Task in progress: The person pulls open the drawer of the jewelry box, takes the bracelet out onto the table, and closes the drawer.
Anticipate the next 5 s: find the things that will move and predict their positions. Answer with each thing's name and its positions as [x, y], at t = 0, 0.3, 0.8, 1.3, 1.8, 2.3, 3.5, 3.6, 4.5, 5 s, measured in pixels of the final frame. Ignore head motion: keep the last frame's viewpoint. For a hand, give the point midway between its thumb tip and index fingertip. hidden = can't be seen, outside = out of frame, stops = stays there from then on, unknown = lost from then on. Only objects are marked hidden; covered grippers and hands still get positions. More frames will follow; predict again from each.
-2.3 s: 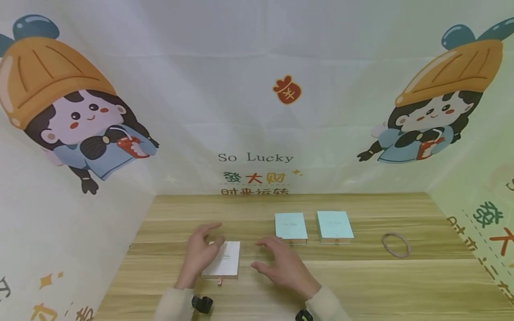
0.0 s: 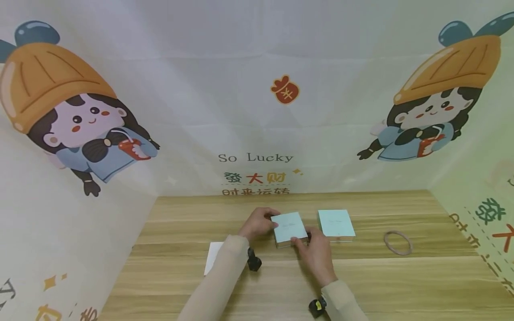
light blue jewelry box: [288, 228] [285, 230] [280, 234] [278, 241] [277, 248] stops
left hand: [272, 215] [269, 219] [264, 229] [263, 239] [262, 248] [263, 251] [279, 244] stops
right hand: [290, 230] [290, 230] [287, 229] [284, 230] [281, 232] [280, 234] [285, 243] [285, 243] [285, 247] [287, 247]

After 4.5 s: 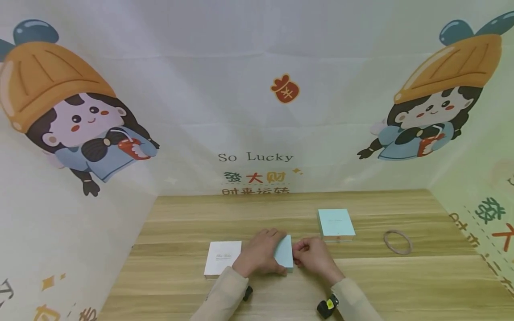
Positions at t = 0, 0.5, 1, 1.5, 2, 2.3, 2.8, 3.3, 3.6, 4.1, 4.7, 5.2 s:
right hand: [285, 247] [287, 247] [292, 247] [299, 248] [303, 248] [306, 248] [310, 247] [312, 246] [311, 245] [300, 242] [288, 245] [286, 244]

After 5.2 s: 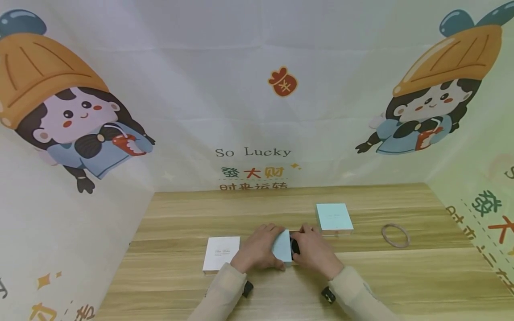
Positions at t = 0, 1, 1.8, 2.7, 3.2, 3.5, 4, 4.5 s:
pale translucent bangle bracelet: [301, 247] [301, 245] [336, 230] [397, 248] [406, 265] stops
right hand: [285, 240] [284, 241] [317, 222] [373, 238] [379, 250] [379, 252] [375, 244] [348, 236]

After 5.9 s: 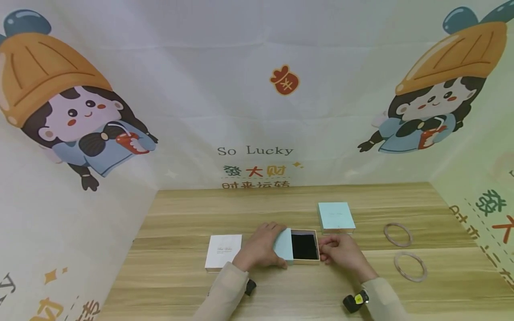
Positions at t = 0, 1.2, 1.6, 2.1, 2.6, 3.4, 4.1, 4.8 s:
left hand: [279, 239] [279, 239] [279, 239] [279, 240] [280, 229] [262, 243] [260, 242] [254, 234]
right hand: [309, 241] [295, 241] [288, 241] [285, 241] [286, 231] [278, 229] [279, 234] [284, 242]

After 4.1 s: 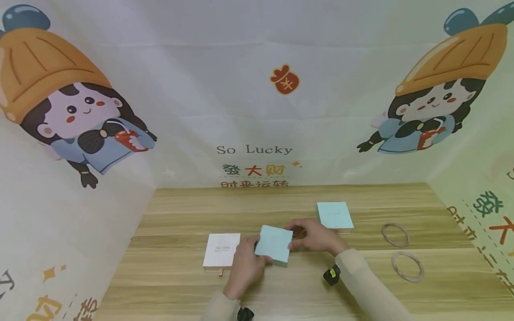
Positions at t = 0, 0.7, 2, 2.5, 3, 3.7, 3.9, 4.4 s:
left hand: [259, 241] [253, 233] [258, 224] [286, 204] [303, 195] [313, 202] stops
right hand: [278, 233] [282, 241] [279, 243] [305, 222] [325, 211] [332, 218] stops

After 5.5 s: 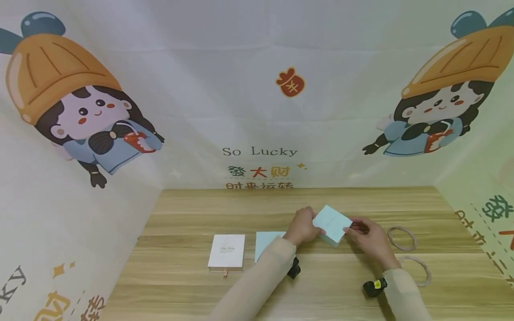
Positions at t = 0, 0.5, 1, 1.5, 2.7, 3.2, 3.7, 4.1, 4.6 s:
light blue jewelry box: [332, 225] [327, 233] [325, 240] stops
left hand: [310, 221] [309, 229] [306, 233] [305, 234] [318, 235] stops
right hand: [335, 219] [329, 221] [324, 222] [325, 221] [329, 234] [330, 235] [336, 235] [341, 236] [347, 236]

